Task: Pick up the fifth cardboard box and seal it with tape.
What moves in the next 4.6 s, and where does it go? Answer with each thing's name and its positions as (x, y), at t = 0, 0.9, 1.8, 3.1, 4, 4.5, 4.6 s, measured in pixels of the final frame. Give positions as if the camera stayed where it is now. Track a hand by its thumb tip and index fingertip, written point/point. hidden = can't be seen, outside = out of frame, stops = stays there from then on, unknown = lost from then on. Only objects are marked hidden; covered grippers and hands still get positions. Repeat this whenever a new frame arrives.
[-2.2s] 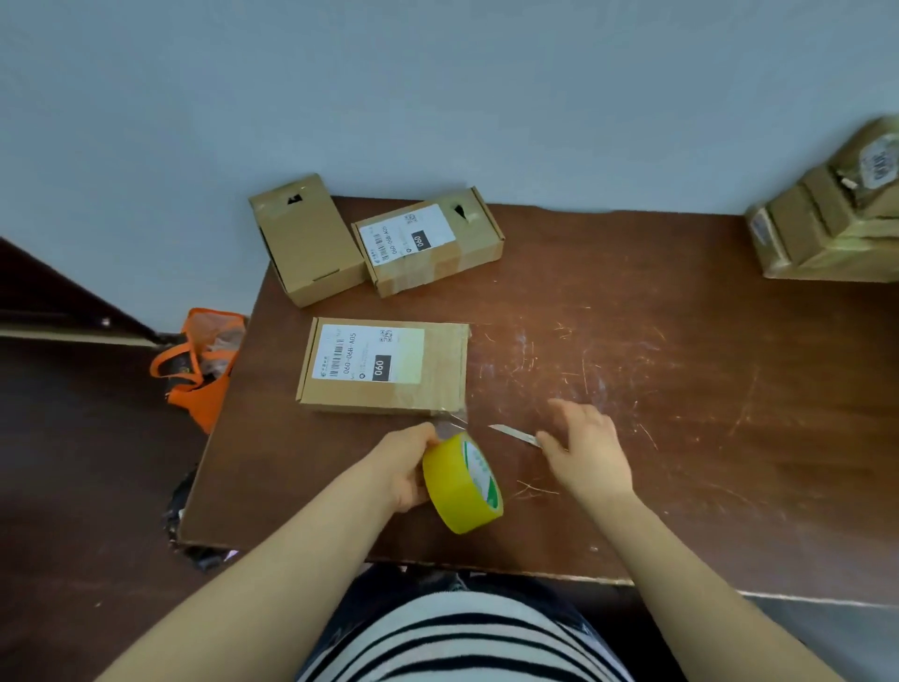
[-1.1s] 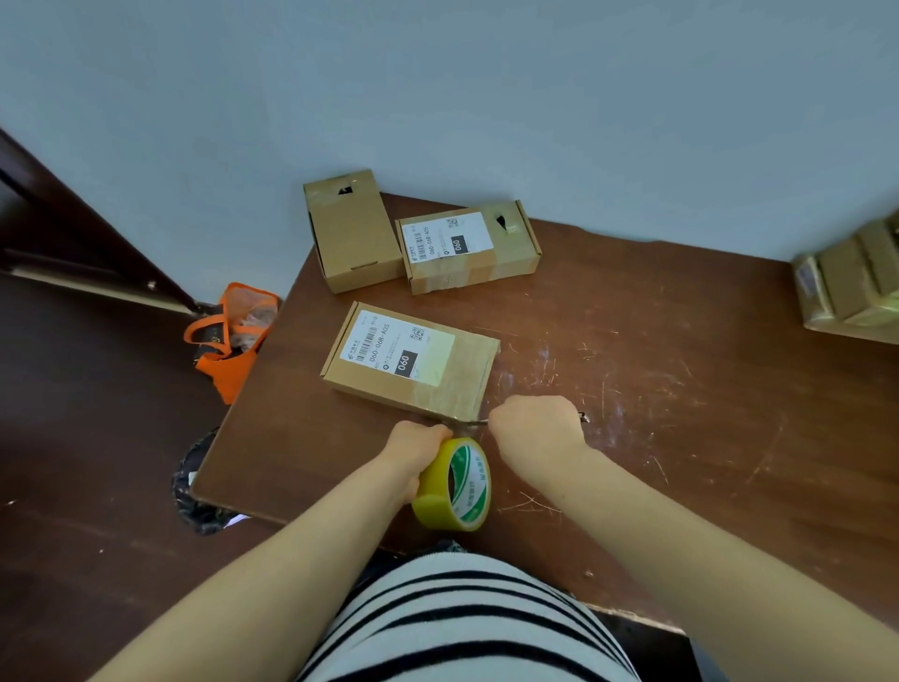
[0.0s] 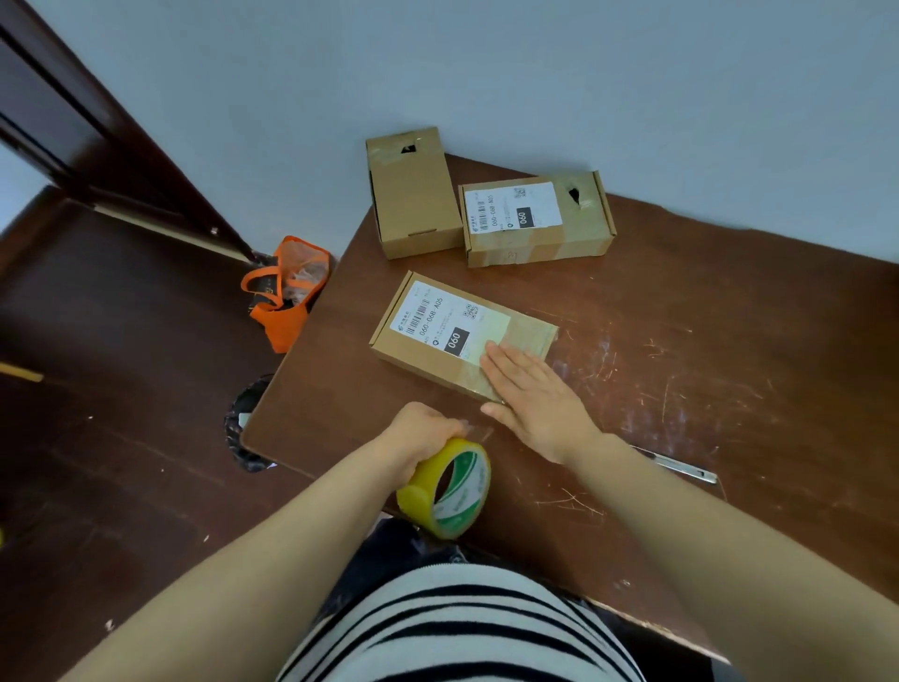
yellow packing tape roll: (445, 488) (484, 403) (561, 288) (572, 293) (562, 320) (708, 408) (785, 457)
left hand: (473, 429)/(465, 438) (501, 340)/(497, 342) (600, 197)/(595, 210) (577, 271)/(594, 225) (565, 245)/(567, 260) (631, 303)/(635, 281) (646, 313)/(640, 298)
right hand: (480, 398)/(489, 370) (500, 333)/(503, 330) (616, 202)/(603, 197) (617, 205)/(614, 206) (590, 248)/(617, 260) (695, 403)/(700, 420) (756, 457)/(744, 453)

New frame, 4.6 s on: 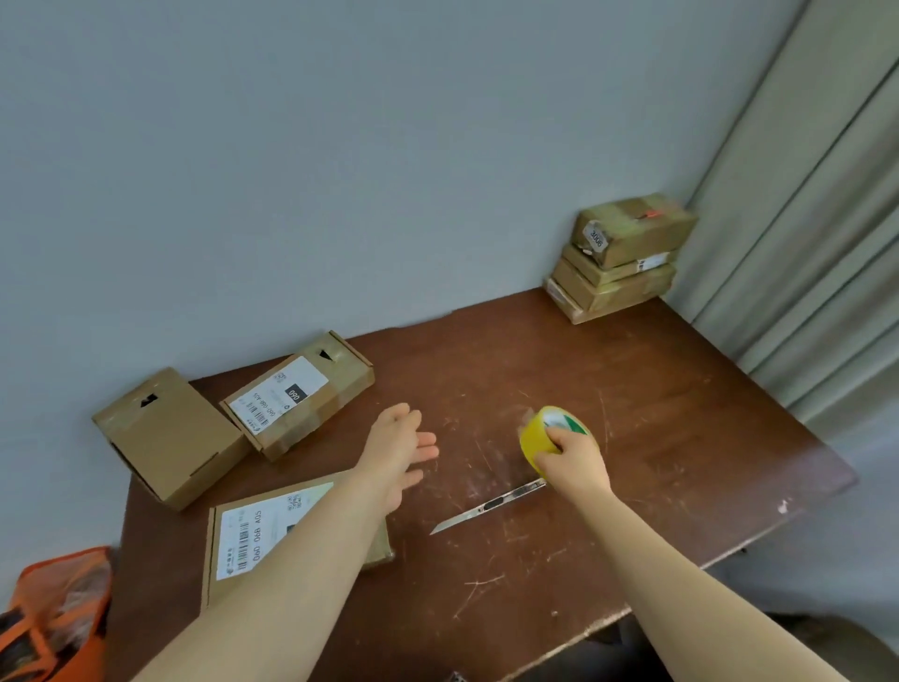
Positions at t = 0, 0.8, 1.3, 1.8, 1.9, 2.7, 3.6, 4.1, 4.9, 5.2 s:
flat cardboard box with white label: (295, 537) (295, 537) (327, 499) (428, 412) (456, 404) (528, 376) (614, 350) (644, 342) (638, 329) (638, 329)
yellow packing tape roll: (553, 440) (608, 452) stops
left hand: (415, 414)/(408, 404) (241, 538)/(179, 543) (258, 483)/(257, 514) (331, 398)/(371, 407) (367, 383)/(405, 389) (476, 410)/(474, 346) (578, 356)/(573, 340) (649, 362)/(612, 343) (554, 368)/(519, 362) (395, 466)/(364, 455)
right hand: (541, 453)/(533, 456) (385, 495)/(393, 475) (392, 451)/(412, 426) (492, 365)/(485, 361) (513, 361)/(504, 363) (582, 337)/(576, 343) (677, 337)/(678, 346) (709, 324)/(702, 325) (607, 337)/(588, 321) (467, 419)/(443, 404)

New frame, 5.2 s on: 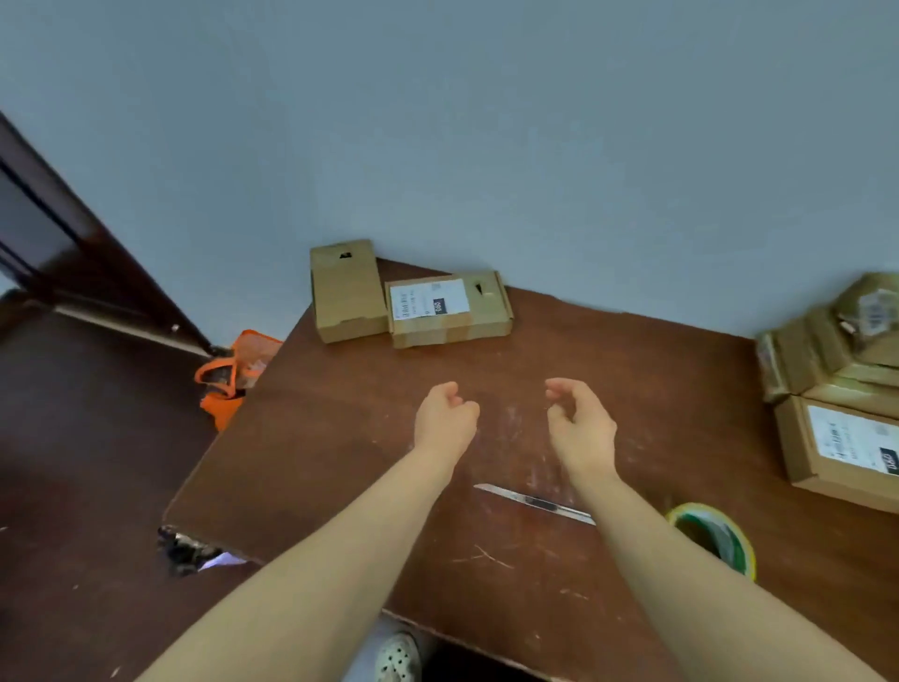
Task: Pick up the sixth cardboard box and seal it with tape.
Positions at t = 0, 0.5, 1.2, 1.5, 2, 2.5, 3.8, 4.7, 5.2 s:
labeled cardboard box with torn hole: (448, 308) (448, 308) (449, 342) (397, 416) (367, 440) stops
left hand: (470, 406)/(454, 382) (349, 391)/(342, 374) (399, 353)/(373, 346) (342, 434)/(326, 412) (383, 429)/(386, 404) (428, 423)/(420, 416) (424, 421)/(422, 404) (414, 408)/(424, 407) (415, 405)/(423, 407)
right hand: (560, 411)/(546, 383) (478, 364)/(475, 343) (497, 349)/(513, 332) (442, 432)/(472, 409) (430, 456)/(436, 440) (426, 493)/(428, 456) (410, 466)/(427, 445) (410, 469)/(425, 425) (436, 459)/(435, 421)

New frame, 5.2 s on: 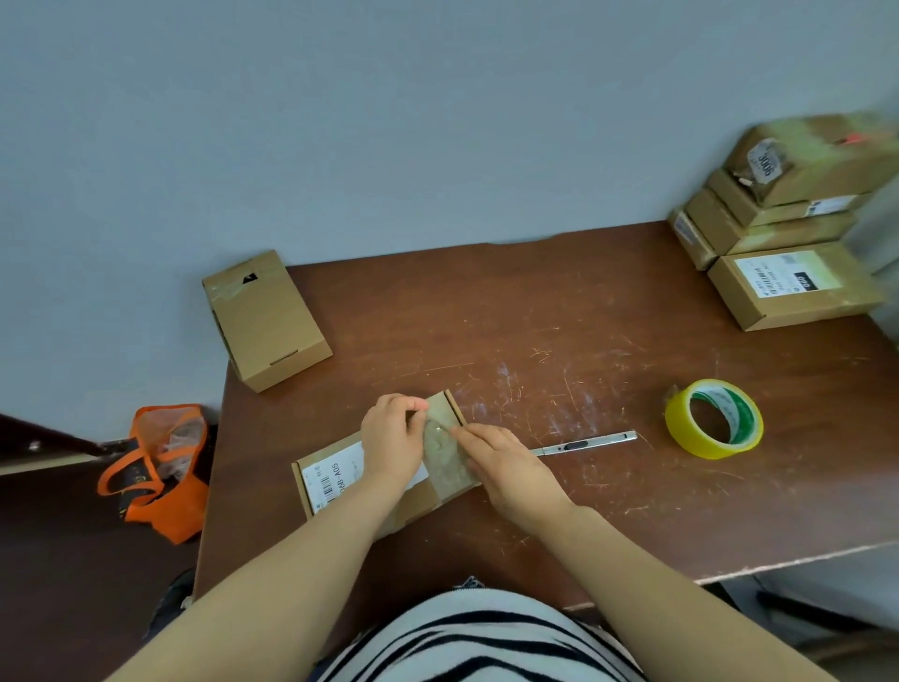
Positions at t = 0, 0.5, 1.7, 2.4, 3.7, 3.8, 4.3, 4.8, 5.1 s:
yellow packing tape roll: (714, 419) (716, 416) (615, 395) (691, 389) (638, 357) stops
silver utility knife: (579, 444) (579, 444) (579, 444) (579, 444) (603, 451) (615, 443) (586, 400) (590, 419) (591, 416)
left hand: (419, 410)/(427, 408) (501, 369)/(497, 350) (533, 344)/(544, 360) (516, 344)/(516, 356) (517, 373)/(515, 377) stops
right hand: (472, 455)/(451, 417) (685, 442)/(698, 427) (610, 394)/(604, 400) (637, 352)/(664, 362) (608, 453)/(590, 443) (620, 447)/(604, 443) (594, 400)/(594, 414) (603, 428)/(601, 433) (602, 418)/(602, 439)

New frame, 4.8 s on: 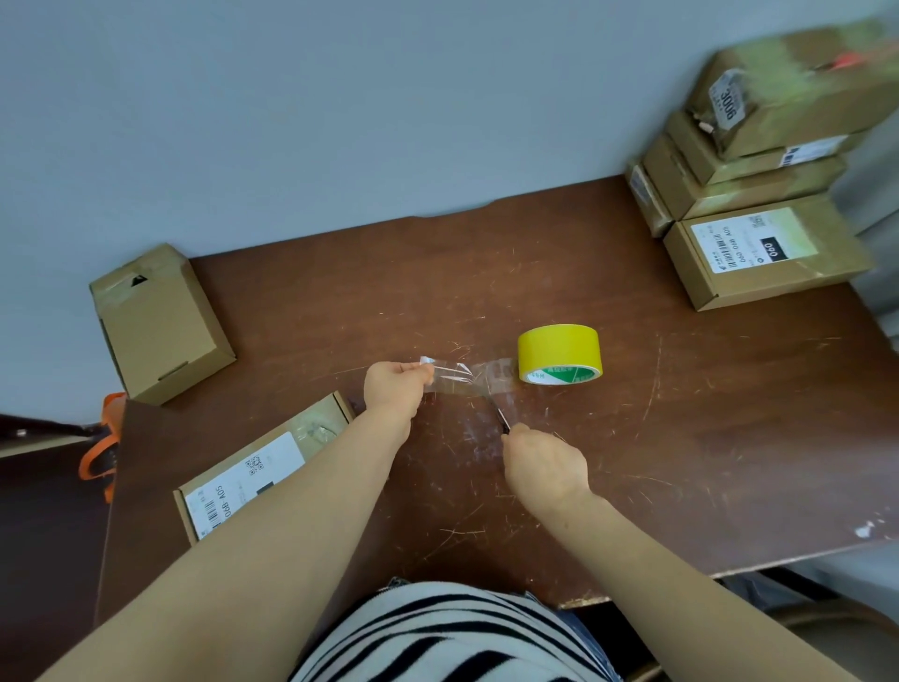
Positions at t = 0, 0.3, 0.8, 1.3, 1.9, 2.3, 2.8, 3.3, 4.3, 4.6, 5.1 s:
silver utility knife: (506, 425) (502, 424) (499, 411) (498, 417) (508, 427) (499, 441) stops
short strip of clear tape: hidden hidden hidden hidden (427, 365) (390, 386) (326, 400) (311, 438) hidden hidden hidden
left hand: (428, 370)/(431, 377) (427, 372)/(431, 379) (427, 366)/(426, 372) (424, 366)/(422, 370) (400, 359)/(401, 366) (364, 378)/(357, 387) (232, 371)/(231, 356) (235, 443)/(262, 405) (316, 500)/(323, 417) (337, 520)/(338, 441) (363, 516)/(325, 405)
right hand: (516, 437)/(518, 439) (511, 428)/(515, 448) (506, 412)/(509, 426) (506, 419)/(512, 434) (515, 455)/(522, 414) (401, 385)/(410, 403) (342, 414)/(349, 426) (325, 454)/(319, 465) (350, 497)/(350, 502) (357, 450)/(367, 421) (354, 456)/(363, 423)

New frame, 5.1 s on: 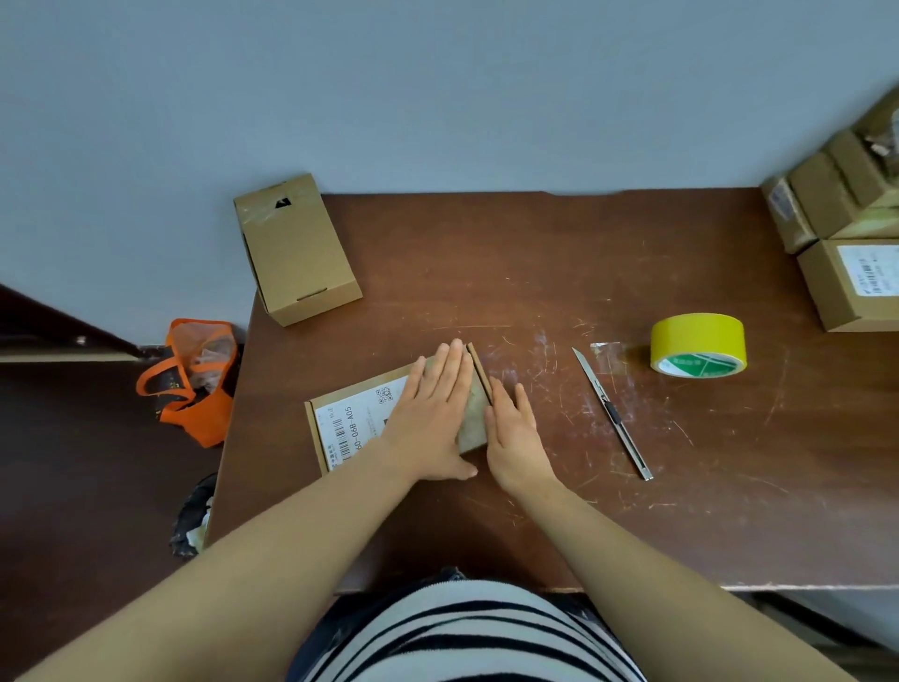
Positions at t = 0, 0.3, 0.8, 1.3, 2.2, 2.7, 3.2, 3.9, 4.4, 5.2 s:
yellow packing tape roll: (698, 346) (698, 346) (698, 346) (698, 346) (698, 346) (698, 346) (701, 352) (706, 361) (705, 399) (506, 498)
left hand: (480, 464)/(467, 349) (475, 455)/(455, 343) (474, 463)/(469, 389) (467, 459)/(454, 345) (470, 453)/(443, 346) (511, 454)/(490, 355) (545, 384)/(497, 319) (562, 357)/(567, 359) (583, 347)/(598, 358) (435, 309)/(434, 324)
right hand: (486, 404)/(488, 376) (486, 402)/(492, 374) (486, 407)/(492, 377) (485, 405)/(492, 377) (484, 405)/(492, 378) (576, 329)/(566, 306) unknown

